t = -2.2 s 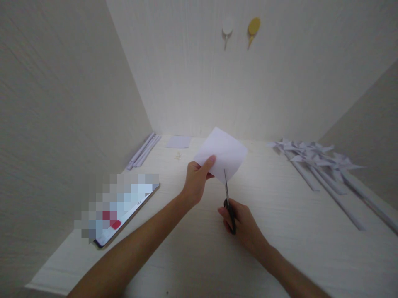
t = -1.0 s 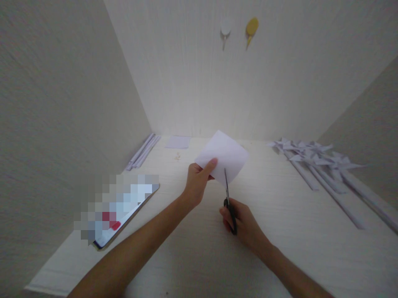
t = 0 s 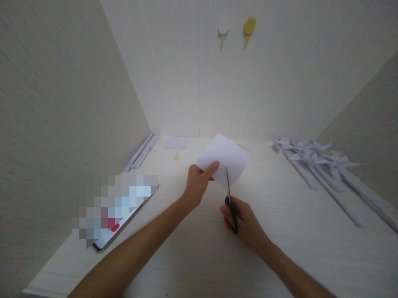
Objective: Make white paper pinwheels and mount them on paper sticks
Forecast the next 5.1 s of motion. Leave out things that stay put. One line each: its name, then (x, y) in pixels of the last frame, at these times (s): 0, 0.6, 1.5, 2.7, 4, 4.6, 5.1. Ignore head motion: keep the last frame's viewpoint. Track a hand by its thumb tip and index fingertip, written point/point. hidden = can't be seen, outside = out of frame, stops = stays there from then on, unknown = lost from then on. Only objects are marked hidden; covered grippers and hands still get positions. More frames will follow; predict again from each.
creased white paper square: (224, 158) (224, 158) (223, 157) (243, 165) (216, 149) stops
black-handled scissors: (229, 199) (230, 199) (228, 200) (273, 186) (230, 199) stops
left hand: (219, 162)/(222, 164) (219, 162)/(222, 164) (217, 161)/(221, 162) (230, 174)/(227, 172) (219, 158)/(217, 153) (220, 160)/(218, 160) (221, 160)/(218, 158)
right hand: (218, 205)/(227, 215) (218, 204)/(228, 215) (217, 206)/(225, 216) (247, 182)/(257, 185) (221, 200)/(227, 217) (218, 203)/(226, 217) (218, 204)/(226, 218)

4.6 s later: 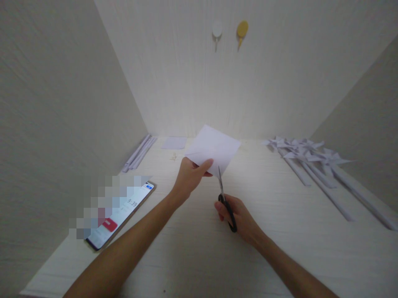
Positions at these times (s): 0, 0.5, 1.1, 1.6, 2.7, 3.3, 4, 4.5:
creased white paper square: (213, 149) (213, 149) (214, 149) (214, 149) (221, 156) (222, 157) (203, 146) (224, 163)
black-handled scissors: (223, 197) (223, 198) (223, 197) (223, 197) (226, 194) (226, 193) (220, 198) (251, 184)
left hand: (215, 159)/(213, 159) (216, 159)/(213, 157) (216, 159)/(214, 157) (216, 159)/(215, 157) (221, 168)/(220, 164) (222, 168)/(221, 167) (204, 155)/(201, 150) (216, 164)/(216, 165)
right hand: (213, 201)/(221, 214) (213, 202)/(221, 215) (213, 203)/(223, 215) (214, 202)/(225, 215) (214, 198)/(224, 213) (215, 198)/(226, 213) (211, 206)/(222, 217) (229, 186)/(230, 195)

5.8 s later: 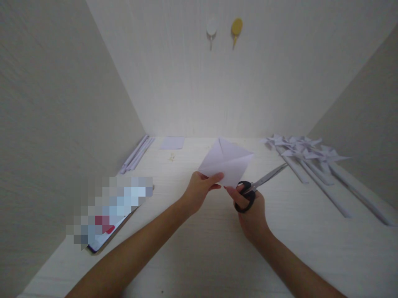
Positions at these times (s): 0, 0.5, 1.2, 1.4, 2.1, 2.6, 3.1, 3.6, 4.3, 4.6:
creased white paper square: (226, 161) (211, 146) (215, 148) stops
black-handled scissors: (256, 185) (223, 199) stops
left hand: (224, 174)/(224, 171) (211, 156)/(209, 153) (215, 159)/(214, 158) (215, 159)/(214, 158) stops
right hand: (228, 187)/(238, 194) (213, 201)/(218, 218) (212, 200)/(218, 216) (212, 200)/(218, 215) (211, 200)/(219, 215) stops

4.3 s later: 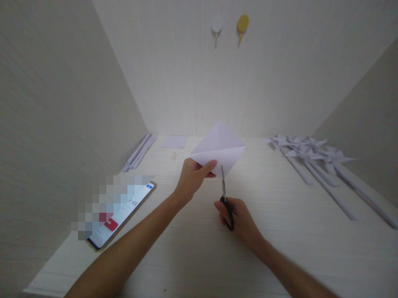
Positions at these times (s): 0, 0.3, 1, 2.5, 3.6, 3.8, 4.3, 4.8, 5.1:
creased white paper square: (220, 149) (220, 150) (229, 160) (229, 160) (225, 159) (213, 149) (223, 156) (224, 168) (224, 168)
black-handled scissors: (225, 197) (224, 196) (229, 194) (229, 194) (227, 194) (222, 197) (243, 185) (252, 185) (247, 187)
left hand: (219, 160)/(217, 159) (219, 161)/(218, 160) (226, 170)/(226, 169) (227, 171)/(226, 167) (227, 173)/(225, 170) (217, 162)/(214, 156) (214, 161)/(214, 160) (215, 169)/(214, 169) (215, 168)/(214, 165)
right hand: (213, 201)/(223, 218) (214, 200)/(222, 218) (217, 197)/(222, 214) (217, 197)/(223, 216) (216, 198)/(222, 215) (212, 201)/(220, 216) (227, 187)/(227, 198) (234, 185)/(231, 200) (228, 189)/(228, 203)

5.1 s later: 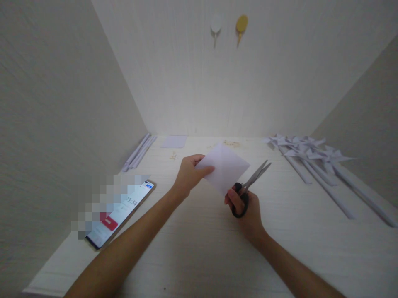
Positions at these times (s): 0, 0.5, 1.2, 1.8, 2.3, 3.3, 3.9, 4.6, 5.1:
creased white paper square: (223, 167) (230, 166) (211, 145) (216, 150) stops
black-handled scissors: (246, 186) (251, 185) (222, 197) stops
left hand: (214, 168)/(213, 164) (225, 175)/(225, 172) (212, 157)/(211, 153) (215, 162)/(215, 158) stops
right hand: (227, 188)/(227, 202) (229, 187)/(233, 200) (212, 200)/(219, 218) stops

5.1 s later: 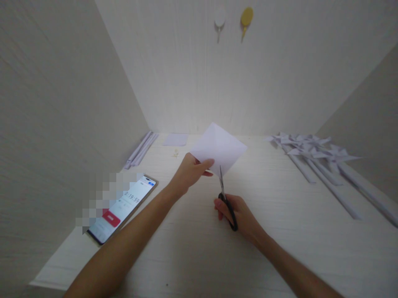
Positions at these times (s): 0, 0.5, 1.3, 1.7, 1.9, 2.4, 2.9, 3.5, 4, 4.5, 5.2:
creased white paper square: (218, 148) (217, 148) (218, 148) (217, 148) (218, 148) (218, 147) (220, 151) (227, 158) stops
left hand: (217, 161)/(216, 156) (216, 160)/(216, 156) (216, 160)/(217, 155) (217, 160)/(217, 156) (217, 160)/(217, 156) (217, 160)/(218, 155) (219, 162)/(219, 155) (224, 169)/(227, 164) stops

